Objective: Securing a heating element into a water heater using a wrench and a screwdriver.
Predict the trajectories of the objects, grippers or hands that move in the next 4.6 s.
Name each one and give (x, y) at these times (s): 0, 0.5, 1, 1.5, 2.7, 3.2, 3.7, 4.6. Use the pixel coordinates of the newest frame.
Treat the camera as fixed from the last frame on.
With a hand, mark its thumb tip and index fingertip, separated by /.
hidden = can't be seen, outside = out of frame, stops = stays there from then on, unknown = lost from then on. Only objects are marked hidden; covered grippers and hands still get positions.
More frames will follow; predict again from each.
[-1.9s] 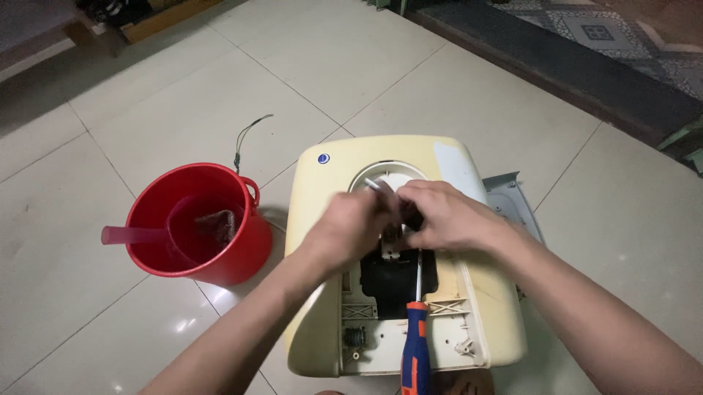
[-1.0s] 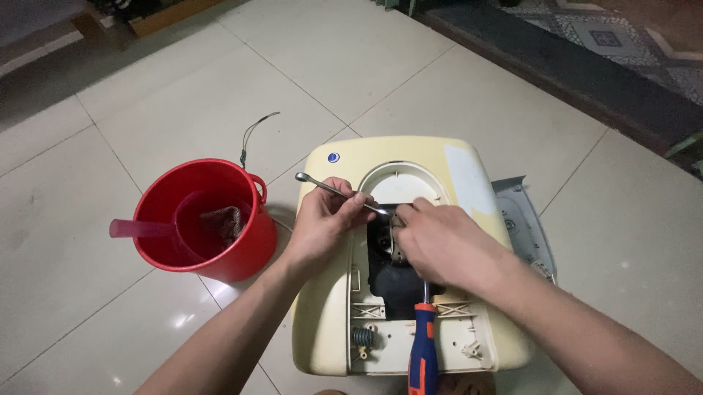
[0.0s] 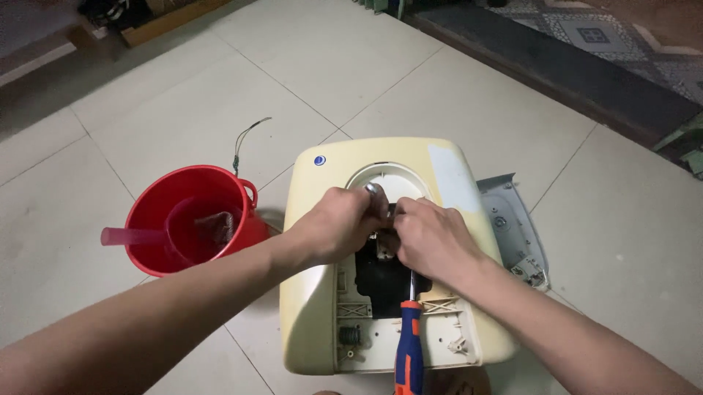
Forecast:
silver combination wrench: (379, 205) (393, 220) (403, 224) (407, 231) (333, 192) (336, 193) (338, 197) (323, 186)
left hand: (381, 223)/(378, 227) (392, 234)/(390, 237) (401, 229)/(396, 236) (393, 234)/(387, 238) (357, 206)/(351, 205) (361, 210)/(356, 207) (362, 218)/(355, 213) (352, 196)/(347, 198)
right hand: (400, 231)/(405, 237) (398, 277)/(406, 232) (396, 273)/(398, 233) (400, 270)/(393, 226) (401, 265)/(388, 242) (382, 238)/(396, 236) (389, 240)/(383, 218) (399, 247)/(402, 220)

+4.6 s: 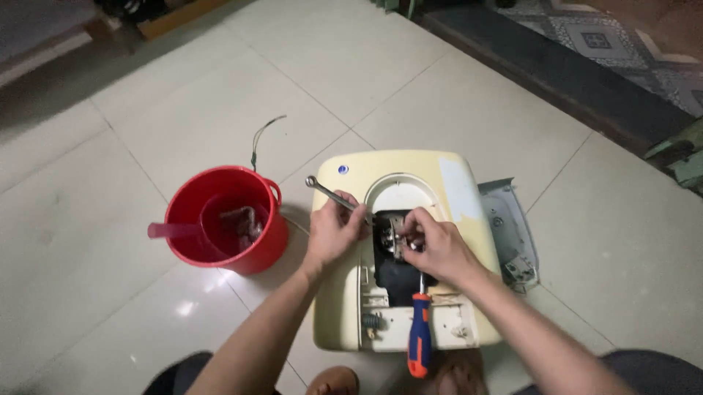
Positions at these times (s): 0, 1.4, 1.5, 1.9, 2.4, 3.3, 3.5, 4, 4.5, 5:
silver combination wrench: (342, 201) (350, 198) (350, 198) (350, 198) (353, 199) (349, 195) (348, 194) (338, 185) (351, 180) (352, 185)
left hand: (366, 210)/(361, 210) (369, 200)/(368, 205) (370, 200)/(368, 205) (370, 200)/(367, 204) (371, 202)/(369, 206) (368, 199)/(367, 203) (367, 197)/(366, 200) (358, 188)/(359, 189) (369, 184)/(369, 184) (375, 193)/(377, 199)
right hand: (402, 252)/(406, 230) (406, 246)/(405, 234) (404, 244)/(408, 235) (400, 246)/(400, 244) (408, 242)/(404, 235) (406, 238)/(402, 219) (404, 239)/(399, 220) (410, 252)/(405, 245) (410, 242)/(404, 226) (415, 251)/(404, 235)

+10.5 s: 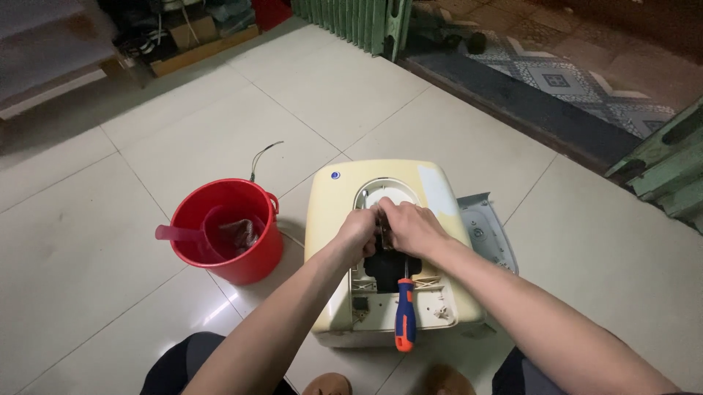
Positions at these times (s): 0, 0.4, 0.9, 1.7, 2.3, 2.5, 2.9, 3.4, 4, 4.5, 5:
silver combination wrench: (364, 204) (373, 203) (365, 192) (385, 210) (388, 207) (392, 201) (399, 214) (368, 208) (385, 208) (386, 209) (393, 224)
left hand: (370, 208)/(382, 222) (375, 209)/(380, 223) (376, 198)/(372, 206) (391, 225)/(396, 224) (393, 221)/(387, 220) (394, 222)/(387, 224) (397, 234)/(393, 234) (385, 230)/(384, 226) (391, 227)/(387, 227) (391, 226)/(386, 223) (391, 227)/(389, 220)
right hand: (399, 228)/(388, 213) (394, 226)/(389, 210) (395, 230)/(393, 207) (399, 236)/(403, 228) (406, 246)/(399, 229) (408, 246)/(404, 230) (396, 254)/(401, 230) (399, 253)/(396, 224) (395, 257)/(397, 227) (392, 257)/(400, 229) (397, 254)/(400, 229)

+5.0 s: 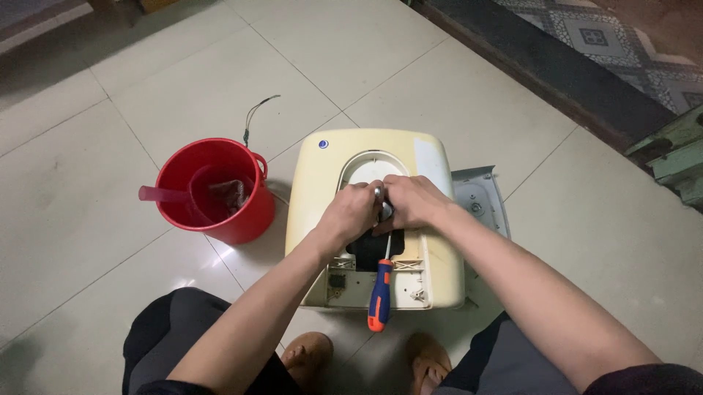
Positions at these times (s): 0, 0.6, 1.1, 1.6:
silver combination wrench: (379, 200) (368, 187) (378, 187) (383, 196)

